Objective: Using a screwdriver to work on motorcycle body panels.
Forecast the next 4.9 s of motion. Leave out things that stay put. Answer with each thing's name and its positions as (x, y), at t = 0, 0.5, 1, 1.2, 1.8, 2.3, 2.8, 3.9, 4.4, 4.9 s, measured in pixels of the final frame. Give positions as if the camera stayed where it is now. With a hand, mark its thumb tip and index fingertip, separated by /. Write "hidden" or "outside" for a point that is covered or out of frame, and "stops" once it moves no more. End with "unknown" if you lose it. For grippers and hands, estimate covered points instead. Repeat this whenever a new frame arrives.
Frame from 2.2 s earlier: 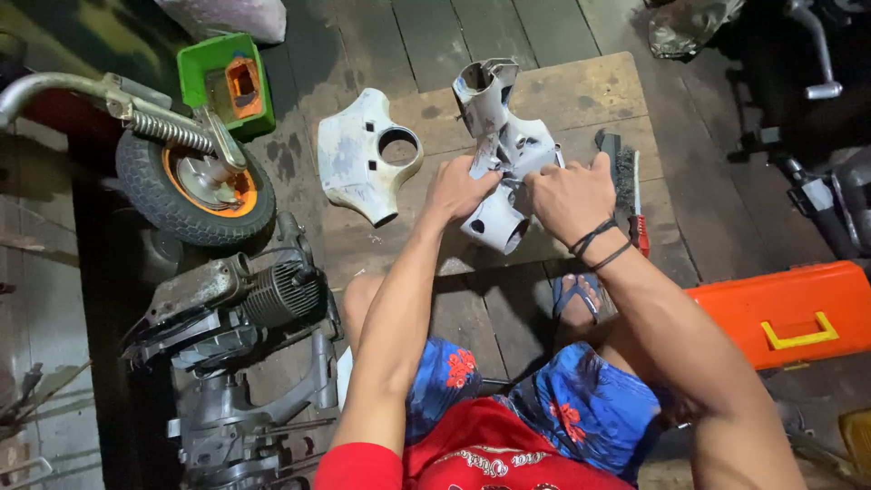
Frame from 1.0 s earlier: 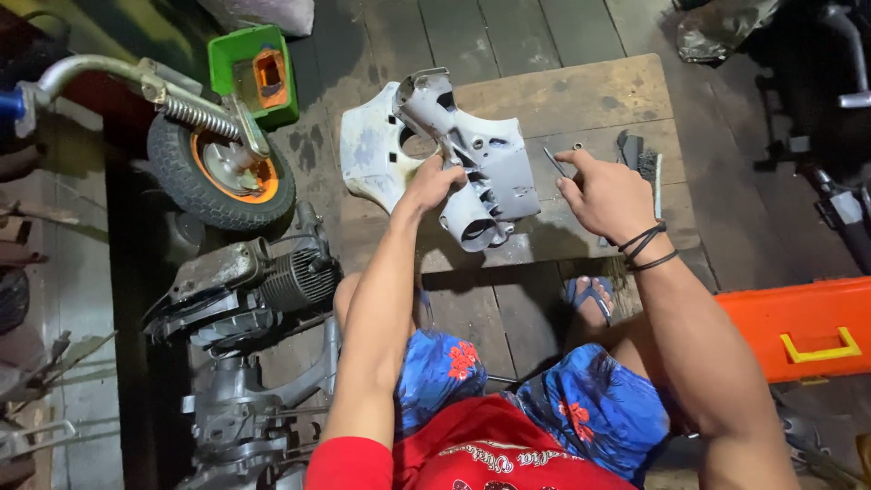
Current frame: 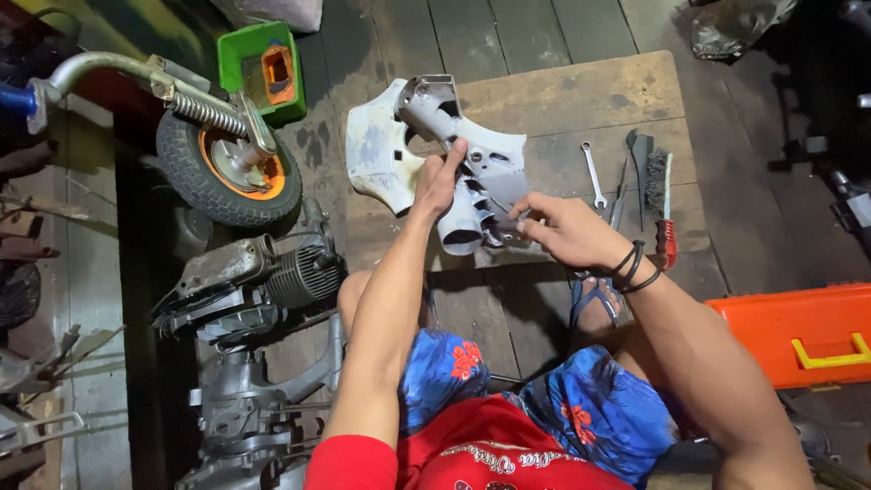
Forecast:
light grey scooter handlebar housing: (472, 165) (472, 161) (475, 159) (475, 158) (475, 155) (482, 157) (480, 157) (490, 157) stops
black-handled screwdriver: (533, 215) (558, 194) (529, 199) (524, 197) (519, 192) (516, 192) (526, 189) (526, 187) (533, 189) (535, 191)
left hand: (465, 142)/(456, 178) (469, 140)/(461, 177) (479, 140)/(465, 174) (477, 137)/(465, 175) (477, 135)/(465, 178) (489, 139)/(471, 184) (485, 136)/(468, 180) (495, 138)/(476, 182) stops
right hand: (525, 223)/(512, 214) (517, 190)/(516, 194) (500, 193)/(502, 197) (497, 193)/(503, 199) (493, 192)/(502, 196) (494, 187)/(502, 195) (500, 191)/(509, 197) (501, 187)/(513, 194) (507, 186)/(520, 197) (511, 189)/(519, 197)

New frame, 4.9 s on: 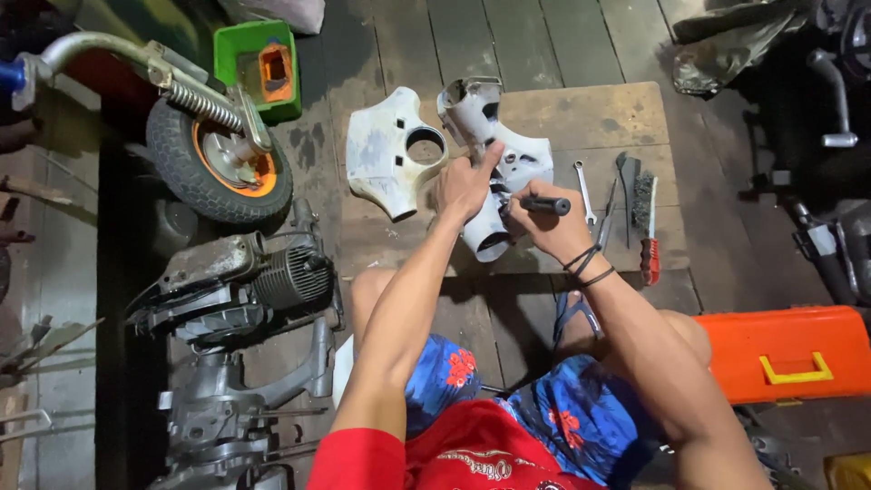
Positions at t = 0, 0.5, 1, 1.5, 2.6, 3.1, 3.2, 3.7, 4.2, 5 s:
black-handled screwdriver: (536, 203) (536, 196) (536, 201) (537, 206) (530, 204) (532, 206) (525, 209) (557, 208) (543, 218) (520, 213)
left hand: (503, 143)/(476, 190) (495, 142)/(473, 177) (500, 144)/(475, 180) (497, 143)/(477, 183) (505, 148)/(481, 186) (492, 145)/(474, 188) (498, 150)/(478, 191) (491, 146)/(465, 192) (496, 155)/(472, 200) (490, 157)/(468, 204)
right hand: (513, 199)/(520, 207) (511, 192)/(516, 202) (511, 194)/(518, 205) (512, 198)/(520, 207) (505, 198)/(510, 199) (509, 200)/(513, 204) (503, 200)/(508, 201) (525, 199)/(530, 191) (519, 210)/(523, 213) (497, 207)/(502, 203)

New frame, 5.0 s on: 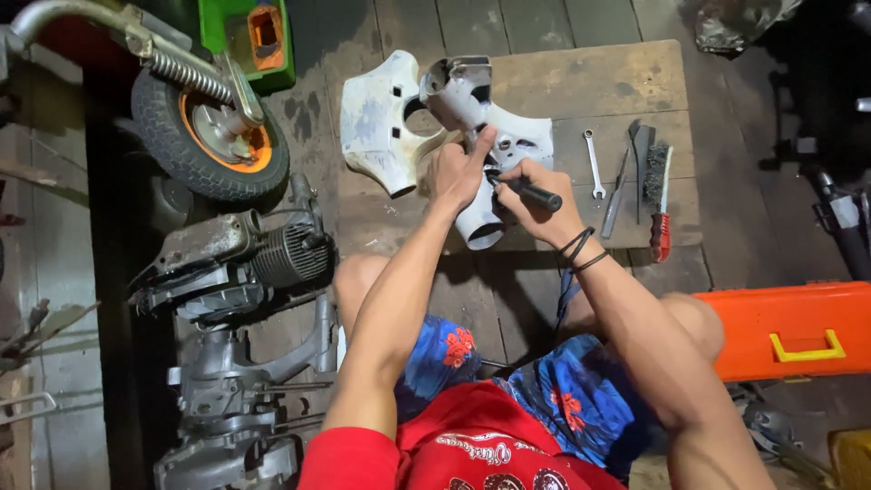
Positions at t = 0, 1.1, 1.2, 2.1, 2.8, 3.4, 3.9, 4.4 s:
black-handled screwdriver: (525, 189) (542, 203) (542, 203) (546, 201) (563, 198) (546, 202) stops
right hand: (500, 183)/(506, 179) (518, 197)/(526, 206) (519, 196)/(528, 204) (522, 194)/(528, 201) (533, 192)/(536, 191) (523, 190)/(529, 203) stops

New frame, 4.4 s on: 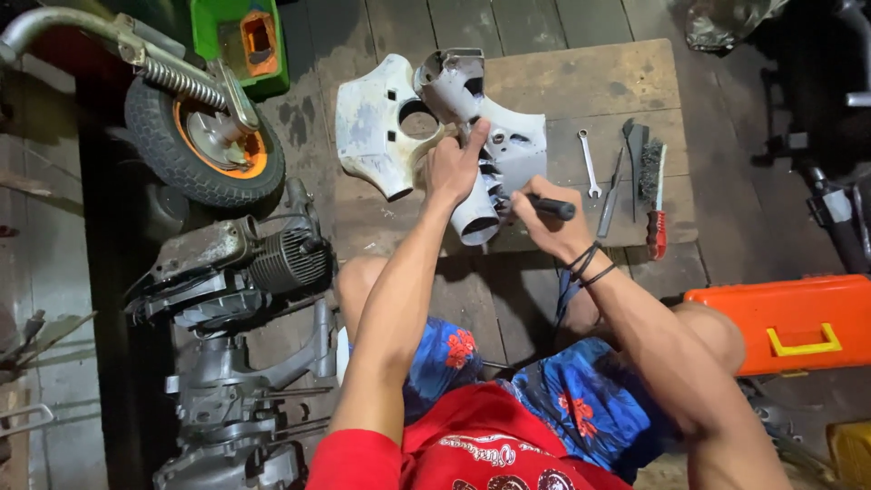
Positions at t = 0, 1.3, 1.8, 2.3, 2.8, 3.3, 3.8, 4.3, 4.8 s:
light grey scooter handlebar housing: (486, 144) (482, 144) (482, 145) (482, 145) (482, 148) (474, 148) (467, 149) (474, 145) (475, 146)
black-handled screwdriver: (539, 204) (539, 203) (534, 204) (543, 202) (522, 222) (537, 207) (517, 209) (543, 198) (525, 194)
left hand: (487, 121)/(465, 169) (485, 119)/(467, 164) (485, 119)/(467, 166) (483, 118)/(465, 163) (483, 122)/(465, 167) (484, 134)/(461, 166) (479, 121)/(459, 156) (483, 117)/(461, 149) (483, 116)/(460, 146)
right hand: (517, 193)/(522, 204) (515, 194)/(523, 205) (509, 195)/(514, 203) (518, 194)/(524, 203) (504, 224)/(510, 218) (511, 205)/(518, 199) (499, 211)/(503, 197) (522, 187)/(524, 194) (504, 188)/(512, 190)

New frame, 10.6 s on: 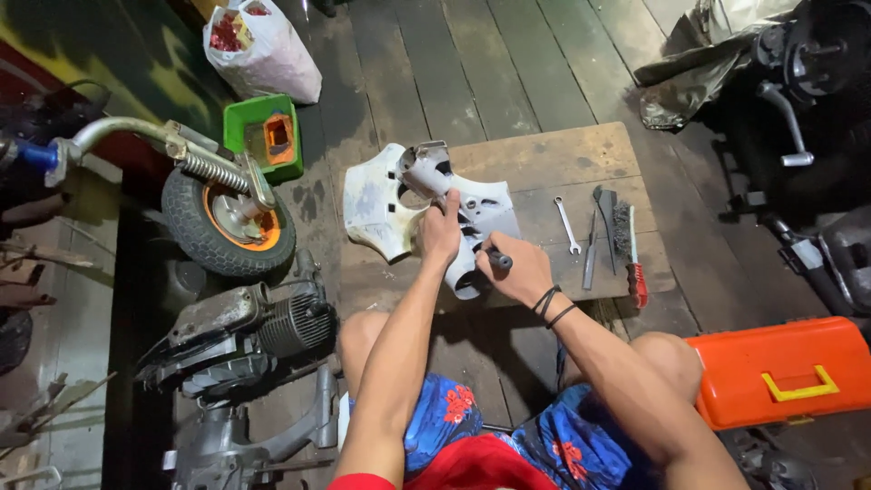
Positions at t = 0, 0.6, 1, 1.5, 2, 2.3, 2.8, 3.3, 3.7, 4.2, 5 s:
black-handled screwdriver: (495, 256) (493, 252) (501, 247) (522, 249) (515, 252) (520, 252) (528, 252) (524, 253) (523, 254) (529, 251) (520, 258)
right hand: (481, 255)/(488, 257) (478, 252)/(486, 252) (487, 249)/(491, 252) (504, 244)/(506, 253) (500, 248)/(503, 258) (501, 247)/(501, 259) (515, 244)/(513, 251) (507, 245)/(507, 253) (506, 246)/(505, 255) (515, 243)/(513, 252) (504, 248)/(506, 256)

